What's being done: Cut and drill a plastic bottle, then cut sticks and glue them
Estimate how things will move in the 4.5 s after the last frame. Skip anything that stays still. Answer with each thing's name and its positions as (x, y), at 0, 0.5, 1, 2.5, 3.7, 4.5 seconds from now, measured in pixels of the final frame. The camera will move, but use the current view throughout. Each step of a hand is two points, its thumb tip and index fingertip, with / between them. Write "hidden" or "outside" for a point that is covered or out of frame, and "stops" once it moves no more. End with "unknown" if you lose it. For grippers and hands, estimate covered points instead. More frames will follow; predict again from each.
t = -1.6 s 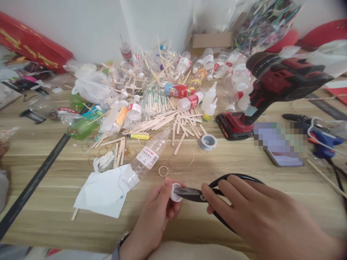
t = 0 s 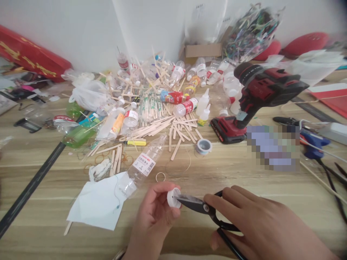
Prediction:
white bottle cap with a hole: (174, 198) (175, 198) (177, 199) (173, 196) (177, 199) (166, 193)
black scissors: (210, 209) (209, 210) (208, 216) (211, 212) (244, 196) (244, 181)
left hand: (182, 204)/(175, 188) (181, 208)/(174, 193) (181, 206)/(175, 191) (176, 203)/(168, 195) (171, 205)/(179, 196) (167, 197)/(167, 186)
right hand: (217, 228)/(207, 208) (219, 224)/(207, 207) (211, 226)/(205, 212) (212, 239)/(206, 208) (239, 198)/(234, 184) (247, 184)/(235, 172)

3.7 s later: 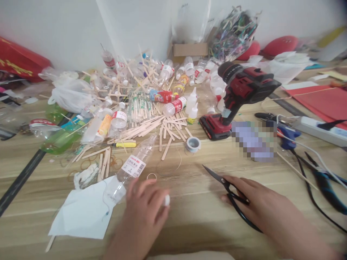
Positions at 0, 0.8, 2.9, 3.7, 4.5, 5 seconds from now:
white bottle cap with a hole: (166, 200) (155, 195) (180, 192) stops
black scissors: (230, 190) (231, 176) (242, 169) (194, 157) (234, 179) (213, 197)
clear uncapped bottle with white label: (133, 168) (133, 168) (130, 178) (166, 189) (162, 193) (162, 197)
left hand: (161, 206)/(169, 196) (157, 198)/(157, 187) (121, 174)/(138, 169) (162, 195)/(181, 178) (159, 182)/(159, 169) (171, 195)/(159, 175)
right hand: (226, 192)/(221, 179) (233, 178)/(222, 167) (236, 173)/(230, 154) (192, 163)/(187, 151) (213, 178)/(208, 186) (199, 183)/(185, 178)

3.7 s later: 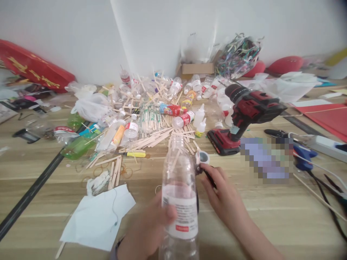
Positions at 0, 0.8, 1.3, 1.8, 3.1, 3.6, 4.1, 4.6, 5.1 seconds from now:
black scissors: (204, 172) (247, 198) (226, 216) (222, 216) (223, 221) (220, 224) (215, 218) (216, 200) (209, 189)
clear uncapped bottle with white label: (179, 202) (174, 206) (174, 211) (174, 211) (175, 215) (174, 220) (174, 216) (173, 215) (171, 212)
left hand: (177, 208)/(193, 193) (173, 194)/(170, 181) (184, 209)/(170, 187) (187, 211)/(170, 178) (177, 205)/(176, 180) (190, 215)/(180, 189) (191, 207)/(180, 186) (189, 204)/(178, 184) (186, 200)/(176, 182)
right hand: (202, 178)/(197, 165) (225, 195)/(220, 204) (211, 199)/(197, 193) (208, 204)/(199, 205) (212, 203)/(202, 204) (225, 212)/(205, 214) (215, 204)/(209, 215) (205, 201)/(216, 230) (204, 197)/(203, 211)

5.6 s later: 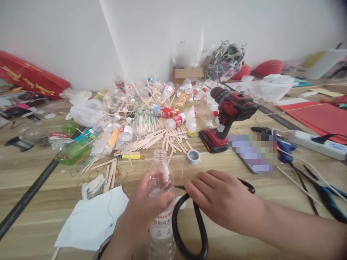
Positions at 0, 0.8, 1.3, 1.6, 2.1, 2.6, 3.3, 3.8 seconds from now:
black scissors: (192, 205) (190, 198) (196, 190) (202, 200) (194, 203) (205, 194) (218, 188) (217, 192)
clear uncapped bottle with white label: (161, 207) (160, 206) (160, 204) (159, 199) (160, 201) (143, 193) (150, 198) hidden
left hand: (174, 190)/(165, 178) (171, 192)/(163, 180) (172, 192)/(165, 178) (173, 199)/(161, 176) (172, 189)/(164, 175) (153, 177)/(142, 164) (156, 179)/(152, 172) unknown
right hand: (193, 188)/(187, 195) (190, 189)/(188, 199) (185, 191)/(194, 215) (185, 193)/(190, 211) (195, 185)/(186, 192) (187, 187)/(192, 197) (213, 181)/(213, 181) (221, 168)/(215, 167)

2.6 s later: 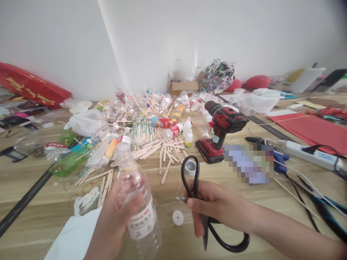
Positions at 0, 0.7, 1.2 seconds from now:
black scissors: (201, 208) (214, 201) (214, 205)
clear uncapped bottle with white label: (138, 207) (146, 213) hidden
left hand: (148, 191)/(138, 176) (152, 192)/(149, 184) unknown
right hand: (182, 201)/(188, 211) (209, 193)/(210, 193) (216, 179)/(212, 178)

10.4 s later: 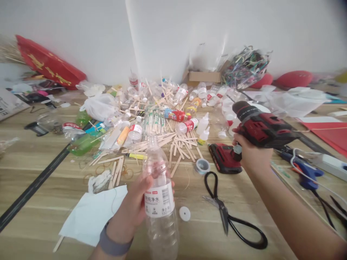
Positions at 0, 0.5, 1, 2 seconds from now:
black scissors: (223, 209) (223, 209) (223, 209) (231, 203)
clear uncapped bottle with white label: (159, 198) (161, 203) (158, 199) (159, 176)
left hand: (153, 176)/(167, 171) (153, 176)/(164, 169) (156, 194)/(164, 181) (141, 162)/(157, 162)
right hand: (234, 132)/(239, 131) (246, 158)/(251, 150) outside/(166, 194) (219, 198)/(219, 204)

